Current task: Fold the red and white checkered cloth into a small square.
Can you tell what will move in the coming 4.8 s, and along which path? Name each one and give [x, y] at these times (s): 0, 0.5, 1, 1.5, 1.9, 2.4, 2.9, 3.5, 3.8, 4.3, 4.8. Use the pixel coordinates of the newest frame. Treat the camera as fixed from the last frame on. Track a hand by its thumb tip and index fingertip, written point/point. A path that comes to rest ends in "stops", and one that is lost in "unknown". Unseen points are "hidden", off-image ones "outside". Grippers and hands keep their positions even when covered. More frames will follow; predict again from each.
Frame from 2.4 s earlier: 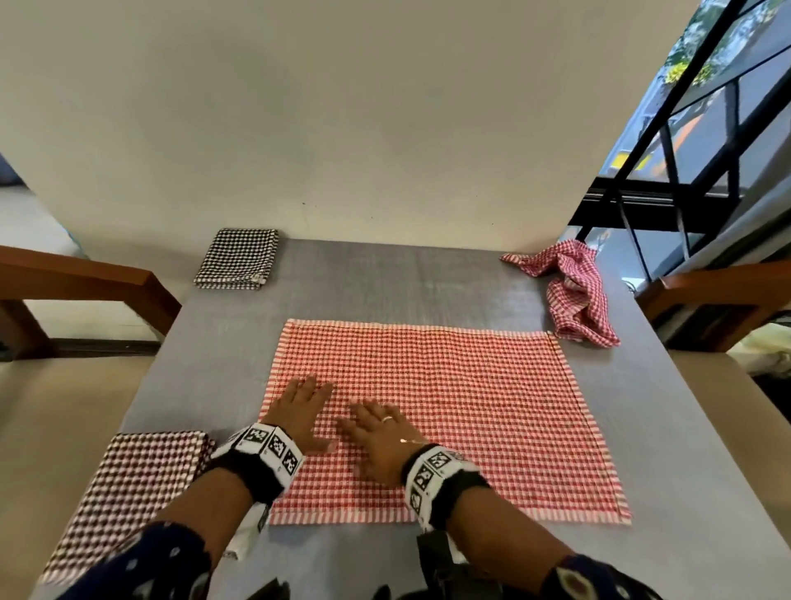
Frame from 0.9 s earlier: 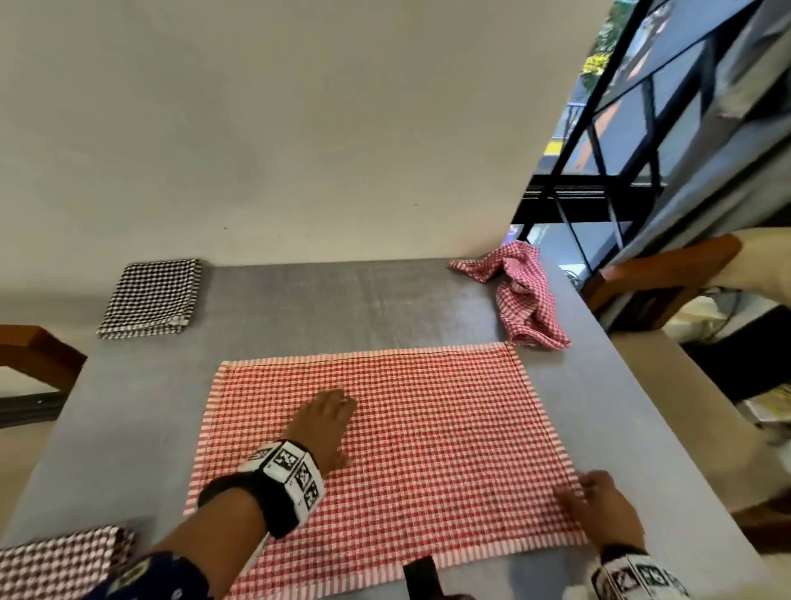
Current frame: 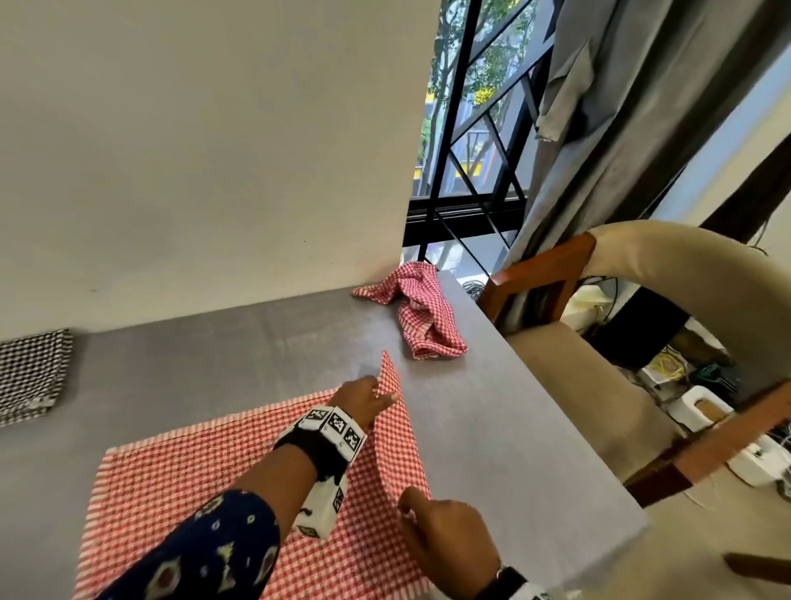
red and white checkered cloth: [340, 507] [307, 497] [212, 543] [216, 542] [216, 542] [224, 545] [222, 546] [184, 520] [179, 467] [198, 482] [241, 411]
left hand: [397, 397]/[378, 386] [259, 454]/[269, 422] [81, 534]/[93, 506] outside outside outside outside outside outside outside [2, 353]/outside
right hand: [395, 533]/[405, 523] [263, 579]/[258, 554] outside outside outside outside outside [324, 532]/[284, 567] [308, 432]/[289, 442] [343, 353]/[318, 379] [342, 295]/[328, 295]

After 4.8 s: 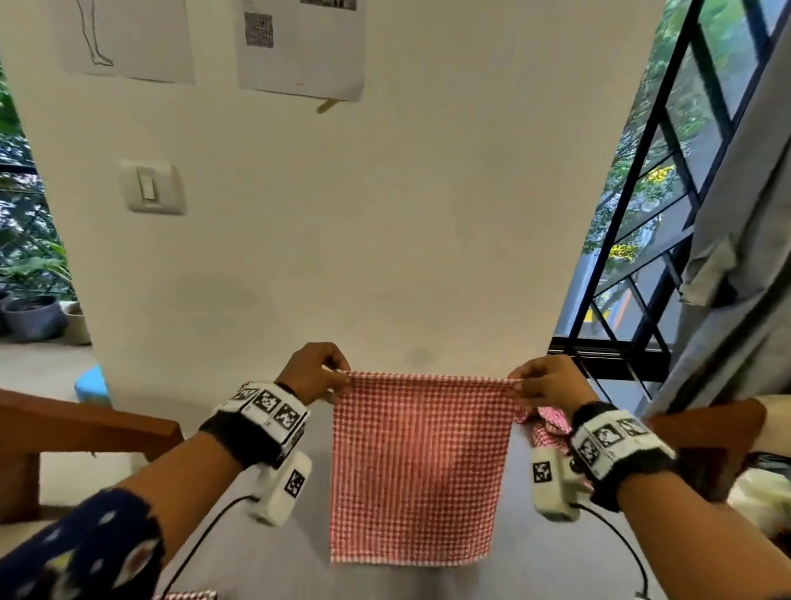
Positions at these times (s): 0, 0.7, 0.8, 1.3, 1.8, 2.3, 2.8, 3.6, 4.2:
red and white checkered cloth: [418, 468] [405, 533] [405, 560] [404, 578] [404, 578] [404, 578] [404, 578] [400, 545] [404, 591]
left hand: [342, 378]/[342, 376] outside/[336, 597] outside outside [358, 567]/[371, 521] [356, 509]/[360, 487] [349, 479]/[351, 463] [345, 453]/[346, 447] outside
right hand: [520, 391]/[514, 387] outside/[497, 599] outside outside [372, 595]/[362, 545] [409, 531]/[410, 484] [458, 478]/[451, 462] [461, 469]/[461, 462] outside

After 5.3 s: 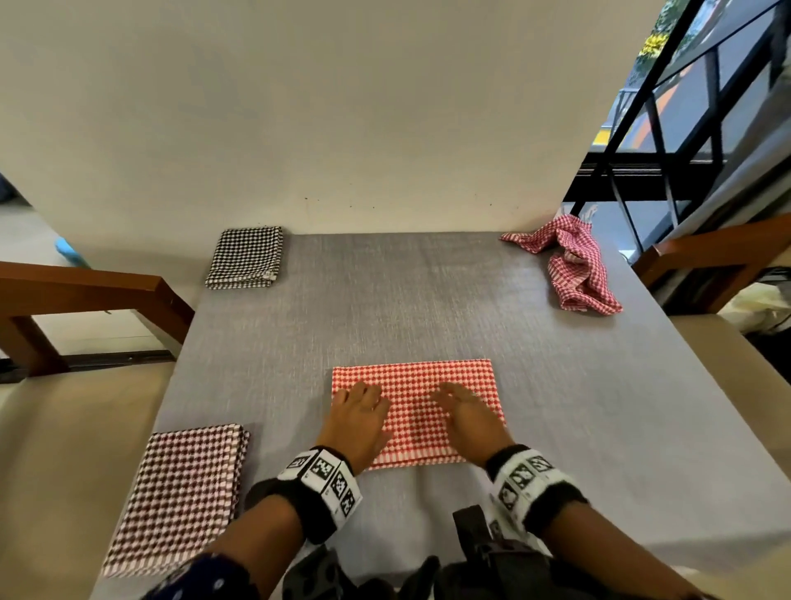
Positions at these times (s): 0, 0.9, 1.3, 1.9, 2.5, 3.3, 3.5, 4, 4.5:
red and white checkered cloth: [417, 412] [417, 412] [417, 412] [424, 400] [394, 403] stops
left hand: [384, 474]/[375, 438] [412, 445]/[381, 381] [422, 440]/[422, 413] [422, 435]/[435, 384] [356, 387]/[366, 382] [359, 392]/[355, 372] [364, 390]/[361, 353] [359, 394]/[360, 364] [368, 409]/[355, 409]
right hand: [447, 413]/[432, 384] [452, 441]/[462, 415] [485, 400]/[492, 408] [462, 376]/[457, 350] [364, 393]/[379, 351] [418, 351]/[409, 342] [412, 356]/[399, 347] [412, 365]/[404, 357] [395, 393]/[404, 395]

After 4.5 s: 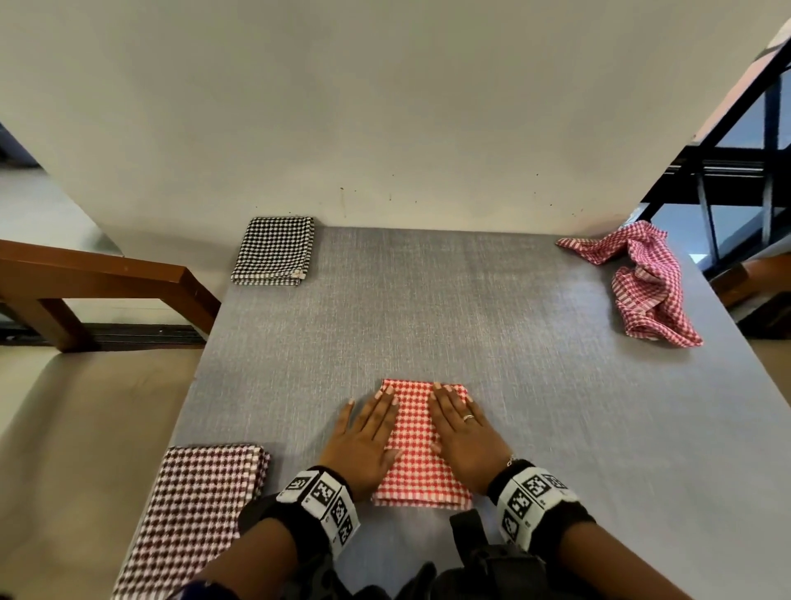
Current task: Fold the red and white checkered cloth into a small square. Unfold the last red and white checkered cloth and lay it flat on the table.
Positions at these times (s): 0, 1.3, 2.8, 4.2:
red and white checkered cloth: [423, 442] [450, 422] outside hidden
left hand: [398, 439]/[382, 431] [446, 408]/[452, 407] [764, 513]/[760, 494] [609, 331]/[607, 328]
right hand: [429, 425]/[438, 421] [421, 503]/[413, 442] outside [644, 321]/[644, 319]

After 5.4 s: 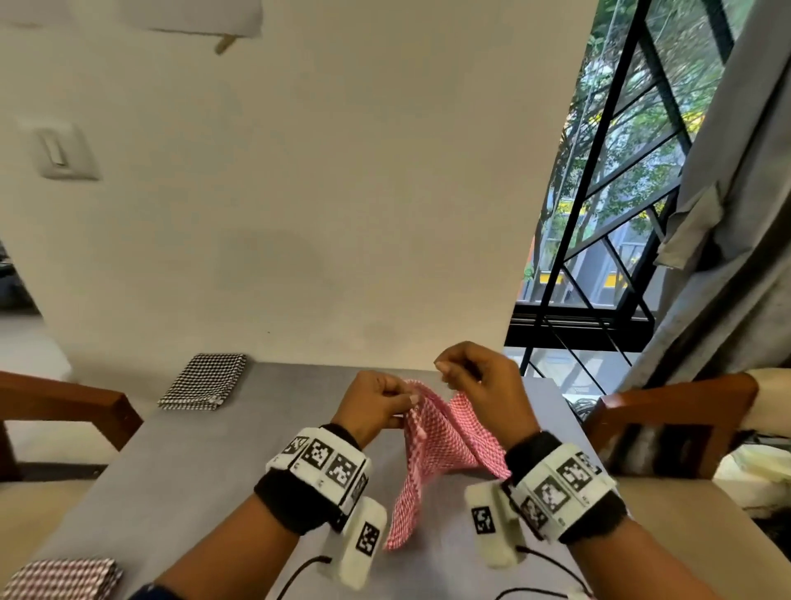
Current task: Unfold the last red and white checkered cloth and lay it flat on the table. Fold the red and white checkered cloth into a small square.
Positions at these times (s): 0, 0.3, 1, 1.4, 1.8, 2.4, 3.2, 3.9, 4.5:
pinkish-red and white checkered cloth: [439, 445] [411, 450] [333, 406] [328, 420] [365, 376] [352, 436] [352, 482] stops
left hand: [416, 397]/[424, 395] [380, 381]/[401, 366] [273, 356]/[269, 368] [206, 375]/[195, 373] [244, 294]/[246, 294] [215, 482]/[218, 477] [244, 543]/[258, 482] [256, 512]/[264, 449] [288, 474]/[289, 420]
right hand: [437, 363]/[436, 368] [392, 389]/[392, 381] [431, 288]/[437, 295] [491, 326]/[485, 330] [510, 312]/[512, 316] [504, 493]/[492, 483] [375, 527]/[389, 483] [385, 479]/[413, 444] [322, 460]/[329, 426]

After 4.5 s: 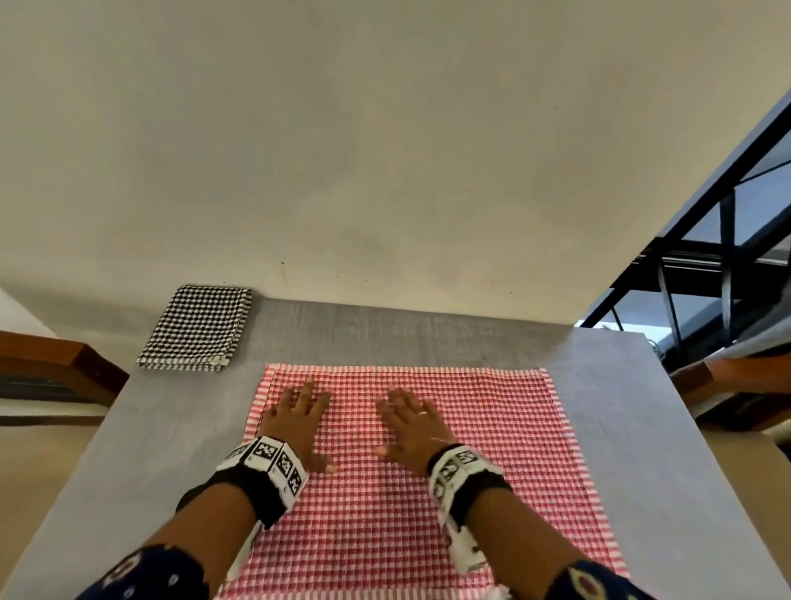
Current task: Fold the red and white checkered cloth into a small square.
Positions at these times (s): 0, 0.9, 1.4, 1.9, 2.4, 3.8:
pinkish-red and white checkered cloth: [414, 473] [444, 475] [460, 481] [404, 480] [367, 484] [367, 488]
left hand: [333, 464]/[325, 387] [450, 490]/[439, 413] [530, 412]/[505, 397] [361, 447]/[358, 396] [295, 539]/[288, 491] outside
right hand: [376, 448]/[378, 398] [657, 546]/[665, 553] [531, 522]/[533, 516] [354, 552]/[352, 515] [400, 576]/[383, 572] [457, 544]/[453, 529]

